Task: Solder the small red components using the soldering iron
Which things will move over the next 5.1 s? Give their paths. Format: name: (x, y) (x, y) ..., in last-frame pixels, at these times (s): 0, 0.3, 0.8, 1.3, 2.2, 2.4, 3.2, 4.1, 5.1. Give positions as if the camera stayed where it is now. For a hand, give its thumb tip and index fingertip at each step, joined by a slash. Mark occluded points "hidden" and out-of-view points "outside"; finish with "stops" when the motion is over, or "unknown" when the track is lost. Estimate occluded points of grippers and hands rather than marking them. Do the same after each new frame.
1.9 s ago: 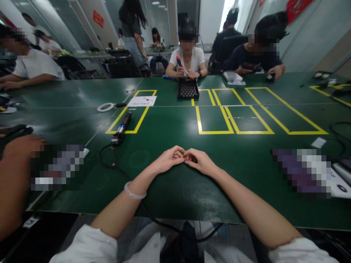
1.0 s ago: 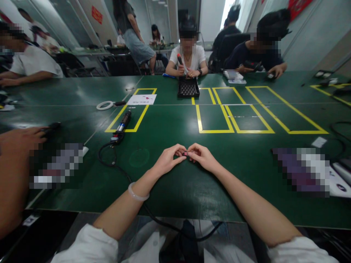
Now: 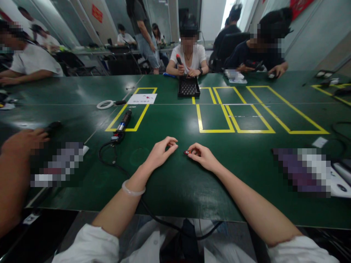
black and blue corded soldering tool: (122, 125) (123, 125) (122, 126) (136, 136) (185, 144) (186, 144) (186, 140) (132, 124) (127, 125)
left hand: (176, 146)/(176, 143) (132, 136)/(123, 130) (123, 140)/(115, 137) (135, 154)/(129, 150) (183, 165)/(180, 156) (183, 165)/(181, 147) (186, 158)/(183, 143) (133, 135)/(127, 127) (139, 131)/(137, 131)
right hand: (188, 155)/(188, 153) (187, 156)/(188, 153) (188, 156)/(188, 153) (187, 157)/(187, 154) (188, 160)/(188, 160) (187, 160)/(187, 160) (187, 157)/(185, 158) stops

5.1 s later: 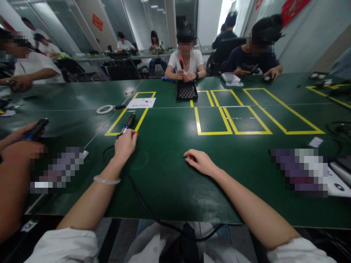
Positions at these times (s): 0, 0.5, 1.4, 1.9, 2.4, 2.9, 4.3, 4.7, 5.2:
black and blue corded soldering tool: (127, 128) (127, 128) (127, 128) (127, 128) (127, 128) (127, 129) (175, 142) (183, 143) (184, 143)
left hand: (138, 135)/(137, 135) (183, 158)/(183, 153) (185, 160)/(185, 156) (185, 159)/(186, 156) (185, 158)/(186, 156) (134, 140)/(125, 134) (174, 162)/(170, 157) (180, 163)/(177, 158) (182, 161)/(180, 145)

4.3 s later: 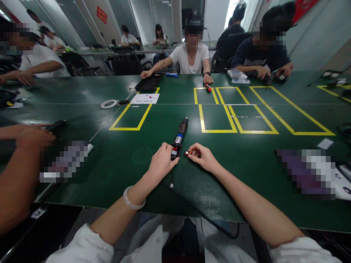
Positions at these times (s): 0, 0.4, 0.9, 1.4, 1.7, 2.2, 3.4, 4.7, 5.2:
black and blue corded soldering tool: (179, 138) (187, 140) (188, 140) (186, 139) (169, 133) (127, 124) (120, 124) stops
left hand: (177, 158)/(173, 153) (183, 160)/(180, 155) (185, 157)/(183, 142) (183, 152)/(180, 142) (169, 146)/(164, 139) (129, 135)/(122, 132) (135, 131)/(133, 131) (186, 156)/(186, 153) (187, 156)/(188, 154)

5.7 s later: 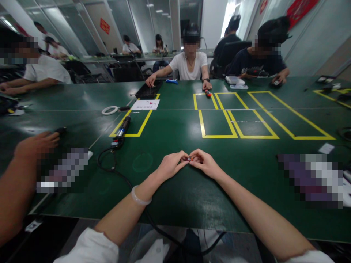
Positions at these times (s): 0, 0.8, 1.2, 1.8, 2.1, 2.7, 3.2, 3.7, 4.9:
black and blue corded soldering tool: (121, 132) (121, 131) (121, 132) (142, 139) (168, 145) (183, 148) (183, 148) (184, 146) (124, 130)
left hand: (188, 162)/(188, 159) (127, 139)/(116, 135) (125, 142)/(119, 137) (146, 152)/(140, 145) (170, 161)/(164, 151) (185, 167)/(179, 153) (188, 167)/(181, 152) (186, 163)/(180, 148) (124, 141)/(119, 135)

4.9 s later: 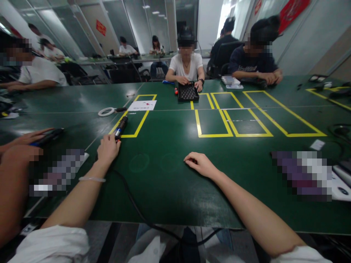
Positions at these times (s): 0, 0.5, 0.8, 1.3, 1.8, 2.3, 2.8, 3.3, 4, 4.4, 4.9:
black and blue corded soldering tool: (119, 131) (118, 131) (117, 132) (117, 132) (117, 132) (117, 132) (117, 132) (117, 132) (117, 133) (127, 137) (164, 142)
left hand: (121, 141)/(115, 136) (119, 140)/(115, 141) (129, 136)/(127, 134) (182, 159)/(183, 154) (184, 163)/(183, 158) (184, 162)/(185, 157) (184, 161)/(184, 159) (171, 149)/(173, 146) (120, 146)/(114, 142) (133, 150)/(127, 146) (168, 161)/(165, 156)
right hand: (187, 162)/(185, 163) (187, 162)/(184, 163) (187, 162)/(184, 163) (186, 164)/(184, 157) (185, 163)/(184, 161) (185, 160)/(185, 159) (185, 160)/(186, 156) (185, 160)/(187, 158) stops

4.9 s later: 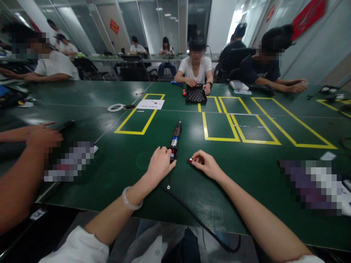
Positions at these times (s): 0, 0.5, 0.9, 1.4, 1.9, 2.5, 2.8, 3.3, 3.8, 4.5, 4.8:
black and blue corded soldering tool: (175, 141) (189, 145) (191, 145) (190, 145) (190, 143) (170, 133) (150, 127) (133, 127) stops
left hand: (175, 160)/(172, 155) (187, 165)/(185, 156) (188, 165)/(185, 157) (189, 163)/(186, 149) (189, 159)/(189, 144) (169, 145)/(168, 134) (149, 138)/(146, 128) (133, 136)/(129, 128) (133, 137)/(128, 134) (169, 141)/(169, 141) (190, 158)/(192, 153)

